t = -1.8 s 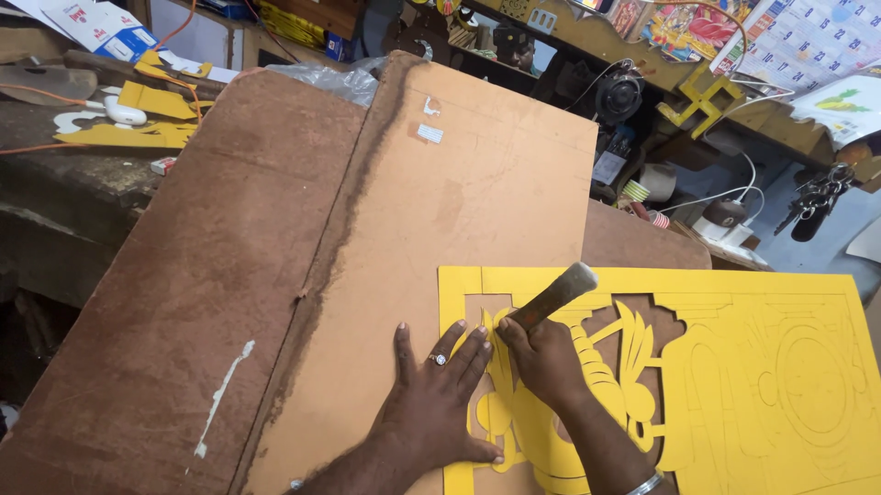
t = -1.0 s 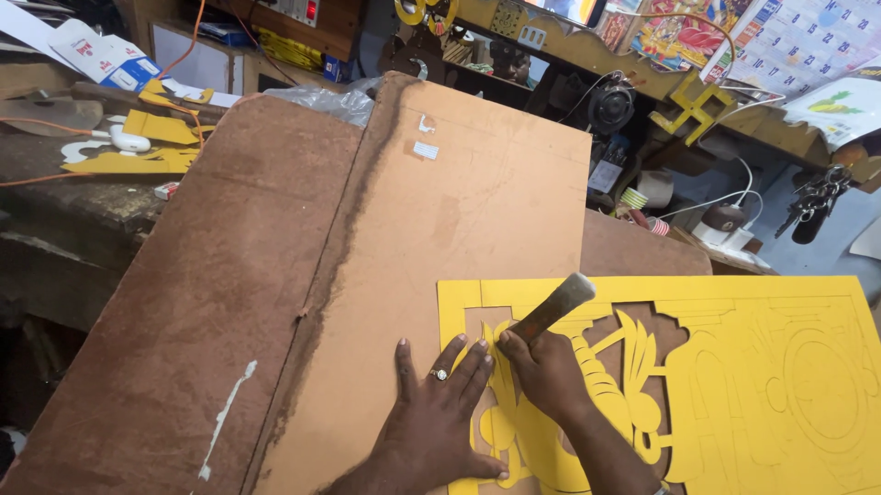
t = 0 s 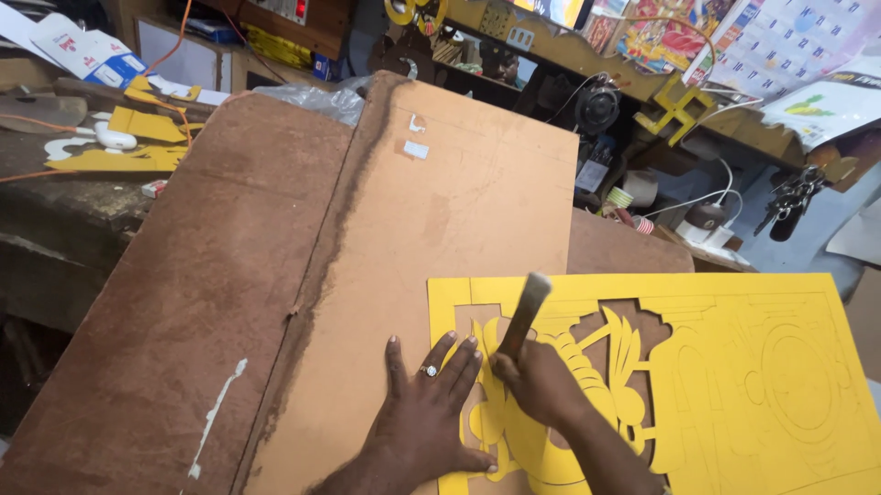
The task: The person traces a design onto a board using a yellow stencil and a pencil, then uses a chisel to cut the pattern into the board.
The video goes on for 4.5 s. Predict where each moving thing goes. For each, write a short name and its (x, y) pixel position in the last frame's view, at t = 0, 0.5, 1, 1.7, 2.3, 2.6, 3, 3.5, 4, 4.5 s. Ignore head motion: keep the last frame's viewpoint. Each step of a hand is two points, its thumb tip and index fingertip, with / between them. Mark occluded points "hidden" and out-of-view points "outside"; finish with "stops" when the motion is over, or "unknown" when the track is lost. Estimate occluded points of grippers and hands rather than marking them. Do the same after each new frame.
flat steel chisel: (522, 319) (539, 329) (540, 338) (537, 320) (543, 316) (542, 317) (543, 316) (521, 292) (513, 322) (547, 319)
left hand: (489, 470)/(470, 357) (491, 443)/(473, 349) (493, 462)/(473, 351) stops
right hand: (495, 359)/(505, 371) (501, 360)/(511, 382) (502, 361)/(509, 380) (497, 337)/(497, 351) (500, 330)/(503, 365) (499, 327)/(502, 363) (498, 328)/(501, 363) (491, 322)/(496, 335) (493, 359)/(503, 365) (501, 335)/(503, 364)

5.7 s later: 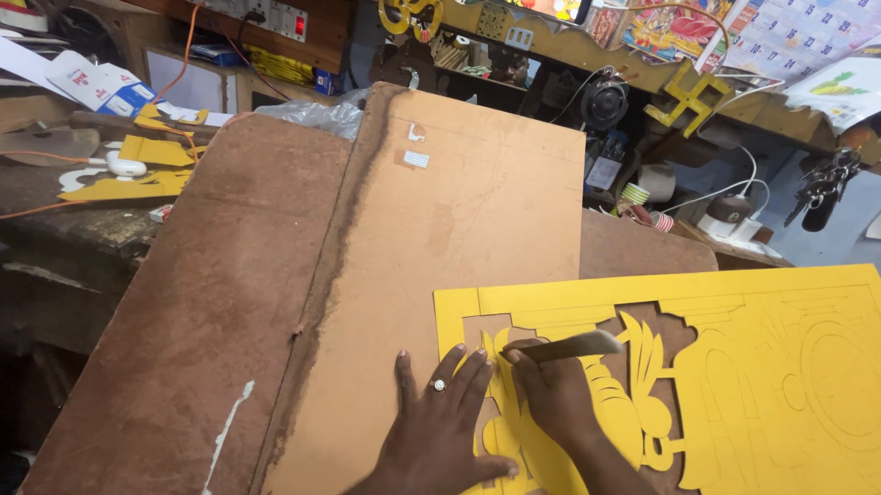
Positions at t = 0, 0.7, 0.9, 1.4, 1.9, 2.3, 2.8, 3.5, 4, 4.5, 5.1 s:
flat steel chisel: (560, 348) (601, 378) (600, 375) (602, 375) (568, 331) (554, 320) (543, 300) (525, 316) (520, 329) (553, 332) (554, 332)
left hand: (510, 476)/(481, 363) (482, 368)/(489, 362) (486, 370)/(488, 364) (489, 398)/(491, 389) (492, 409)/(491, 369) (493, 406)/(487, 366) (491, 406)/(482, 363) stops
right hand: (513, 353)/(505, 358) (540, 368)/(528, 361) (541, 365)/(529, 360) (543, 363)/(530, 359) (516, 339)/(518, 376) (508, 336)/(516, 377) (505, 331)/(513, 350) (500, 354)/(516, 369) (503, 371)/(517, 380) (514, 366)/(523, 389) (512, 360)/(518, 389)

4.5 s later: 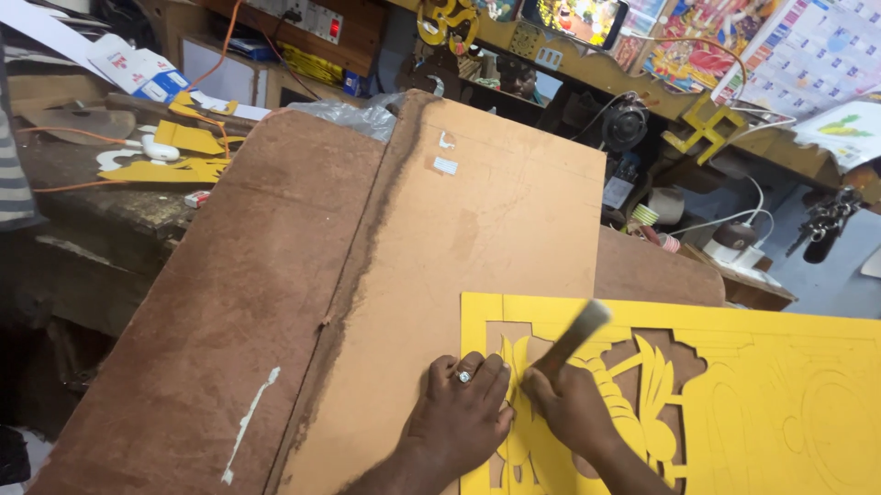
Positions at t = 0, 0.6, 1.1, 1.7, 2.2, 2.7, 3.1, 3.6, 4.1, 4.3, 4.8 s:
flat steel chisel: (567, 344) (568, 344) (573, 339) (546, 310) (565, 326) (589, 366) (609, 383) (609, 380) (613, 382) stops
left hand: (503, 410)/(496, 366) (504, 413)/(497, 366) (504, 411)/(495, 367) (502, 415)/(495, 371) (503, 410)/(496, 367) (506, 411)/(503, 368) (519, 402)/(515, 388) (518, 396)/(513, 388) (517, 396)/(512, 388) (512, 396)/(511, 388) (500, 481)/(484, 476)
right hand: (528, 374)/(535, 396) (526, 367)/(531, 396) (527, 351)/(529, 385) (515, 344)/(521, 359) (527, 350)/(527, 373) (533, 384)/(526, 393) (552, 380)/(543, 380) (553, 374)/(544, 371) stops

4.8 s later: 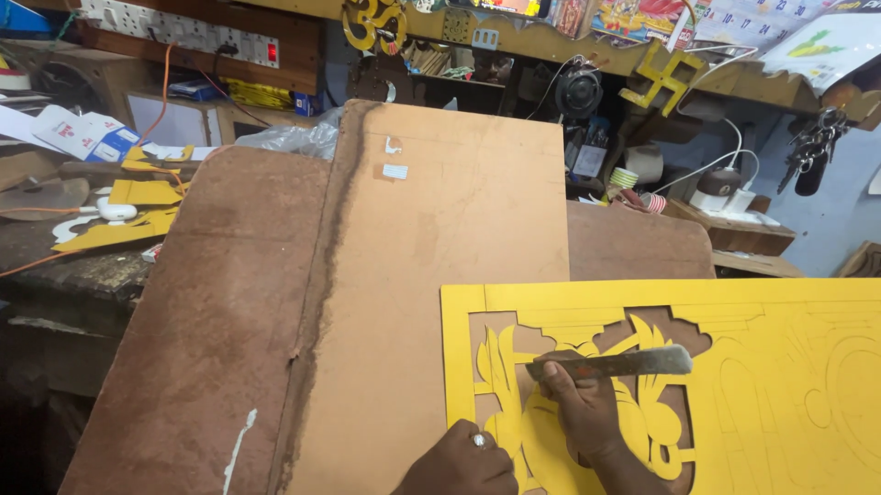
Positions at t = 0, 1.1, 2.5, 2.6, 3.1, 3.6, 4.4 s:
flat steel chisel: (610, 364) (609, 366) (619, 368) (620, 368) (617, 368) (619, 369) (648, 383)
yellow cut-out stencil sheet: (692, 401) (692, 401) (692, 401) (692, 401) (692, 401) (692, 401) (708, 412)
left hand: (503, 484)/(487, 482) (500, 404)/(502, 388) (500, 481)/(488, 470) outside/(489, 490) (507, 458)/(499, 388) (508, 453)/(498, 387) (523, 437)/(504, 358)
right hand: (550, 367)/(538, 367) (552, 368)/(542, 367) (558, 369)/(546, 367) (558, 369)/(546, 365) (558, 368)/(546, 368) (559, 368)/(546, 369) (577, 383)/(563, 379)

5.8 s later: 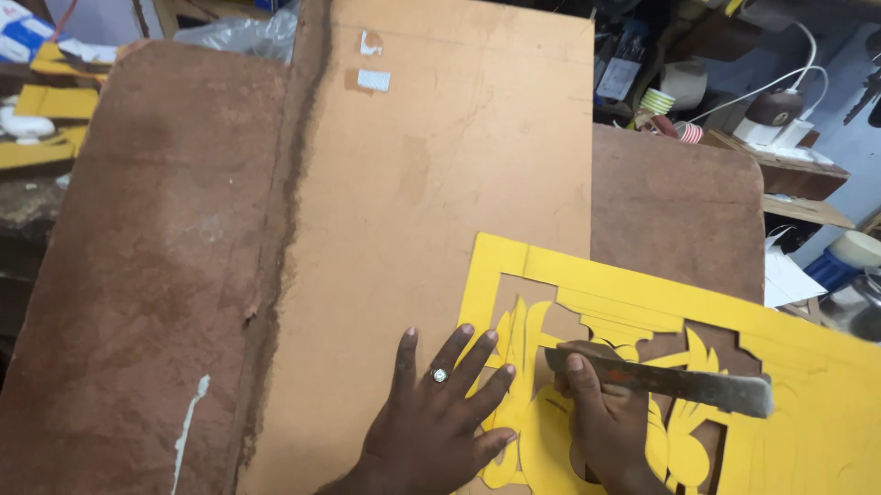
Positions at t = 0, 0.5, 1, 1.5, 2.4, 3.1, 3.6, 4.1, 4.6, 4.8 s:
flat steel chisel: (658, 380) (605, 306) (595, 300) (591, 299) (582, 284) (569, 286) (572, 291) (569, 305) (569, 309) (594, 294)
yellow cut-out stencil sheet: (730, 439) (701, 423) (691, 432) stops
left hand: (509, 435)/(501, 365) (503, 426)/(494, 349) (501, 425)/(487, 341) (487, 406)/(485, 340) stops
right hand: (573, 361)/(561, 352) (534, 316)/(530, 357) (527, 312)/(526, 356) (523, 313)/(522, 352) (520, 314)/(525, 348) (518, 323)/(526, 356) (518, 330)/(525, 362) (515, 343)/(527, 380) (516, 350)/(534, 383) (527, 321)/(537, 362)

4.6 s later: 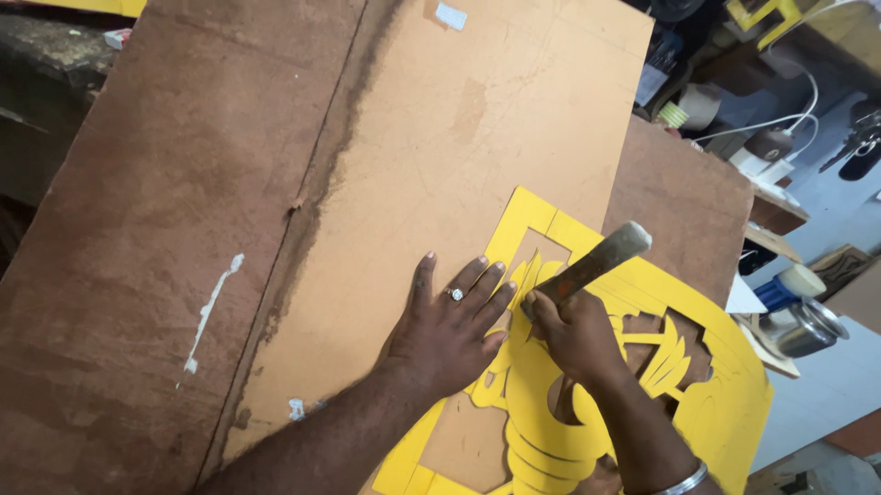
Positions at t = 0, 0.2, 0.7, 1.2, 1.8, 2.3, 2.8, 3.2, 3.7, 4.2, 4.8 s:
flat steel chisel: (588, 268) (615, 258) (601, 254) (589, 235) (591, 243) (590, 255) (577, 263) (603, 258) (592, 237) (583, 254) (601, 259)
right hand: (532, 295)/(540, 328) (548, 271)/(547, 310) (539, 264)/(537, 294) (534, 266)/(537, 279) (533, 271)/(535, 298) (531, 283)/(534, 314) (526, 293)/(528, 312) (540, 273)/(537, 307) (535, 261)/(538, 287) (527, 284)/(533, 316) (537, 269)/(531, 312)

